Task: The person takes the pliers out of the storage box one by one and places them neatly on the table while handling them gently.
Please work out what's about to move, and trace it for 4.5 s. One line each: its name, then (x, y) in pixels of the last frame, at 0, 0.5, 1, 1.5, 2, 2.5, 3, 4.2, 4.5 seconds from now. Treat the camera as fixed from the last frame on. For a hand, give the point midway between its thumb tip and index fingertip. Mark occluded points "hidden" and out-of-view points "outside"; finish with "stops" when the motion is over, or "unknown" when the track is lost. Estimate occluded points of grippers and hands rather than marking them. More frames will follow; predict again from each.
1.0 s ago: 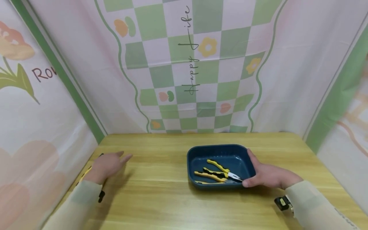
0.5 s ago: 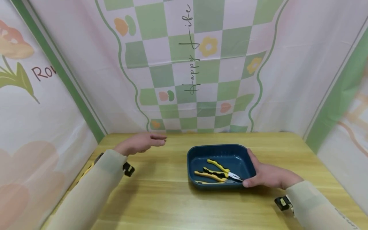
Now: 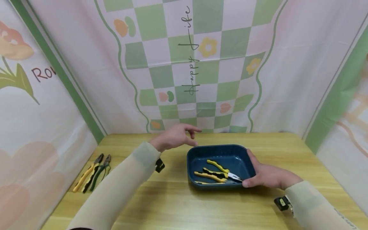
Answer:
yellow needle-nose pliers: (224, 172) (224, 172) (224, 172) (224, 172) (224, 173) (224, 173) (225, 173) (227, 162) (226, 159)
left hand: (208, 139) (224, 152) (228, 156) (229, 162) (229, 164) (224, 165) (224, 166) (225, 156) (223, 153)

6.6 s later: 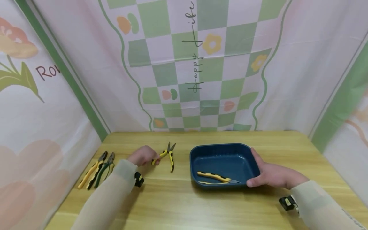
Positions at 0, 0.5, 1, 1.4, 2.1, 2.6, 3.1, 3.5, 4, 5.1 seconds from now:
yellow needle-nose pliers: (167, 156) (167, 157) (168, 158) (167, 159) (142, 166) (125, 168) (117, 169) stops
left hand: (166, 159) (172, 161) (180, 169) (177, 170) (152, 178) (134, 175) (128, 174) (128, 176) (149, 146) (218, 157)

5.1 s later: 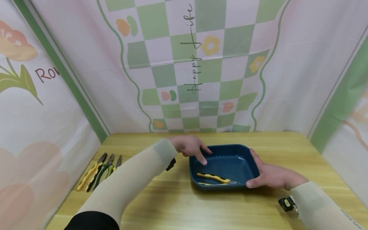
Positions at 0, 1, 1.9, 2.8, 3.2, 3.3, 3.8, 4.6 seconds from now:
yellow and black combination pliers: (219, 180) (219, 180) (219, 179) (217, 160) (197, 151) (191, 147) (163, 159) (162, 170)
left hand: (217, 158) (218, 174) (215, 173) (209, 159) (194, 157) (189, 157) (163, 167) (163, 176)

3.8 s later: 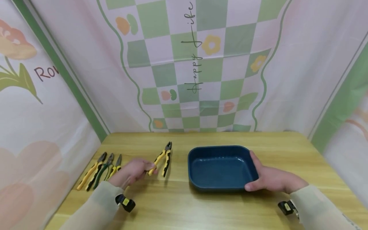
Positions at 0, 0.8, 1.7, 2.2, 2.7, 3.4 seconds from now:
dark blue storage box: (223, 168) (223, 169) (222, 172) (221, 174) (220, 177) hidden
yellow and black combination pliers: (163, 158) (162, 170) (153, 170) (136, 169) (134, 169) hidden
left hand: (163, 167) (163, 176) (159, 183) (142, 184) (139, 183) unknown
right hand: (257, 168) (257, 168) (257, 171) (256, 174) (255, 177) unknown

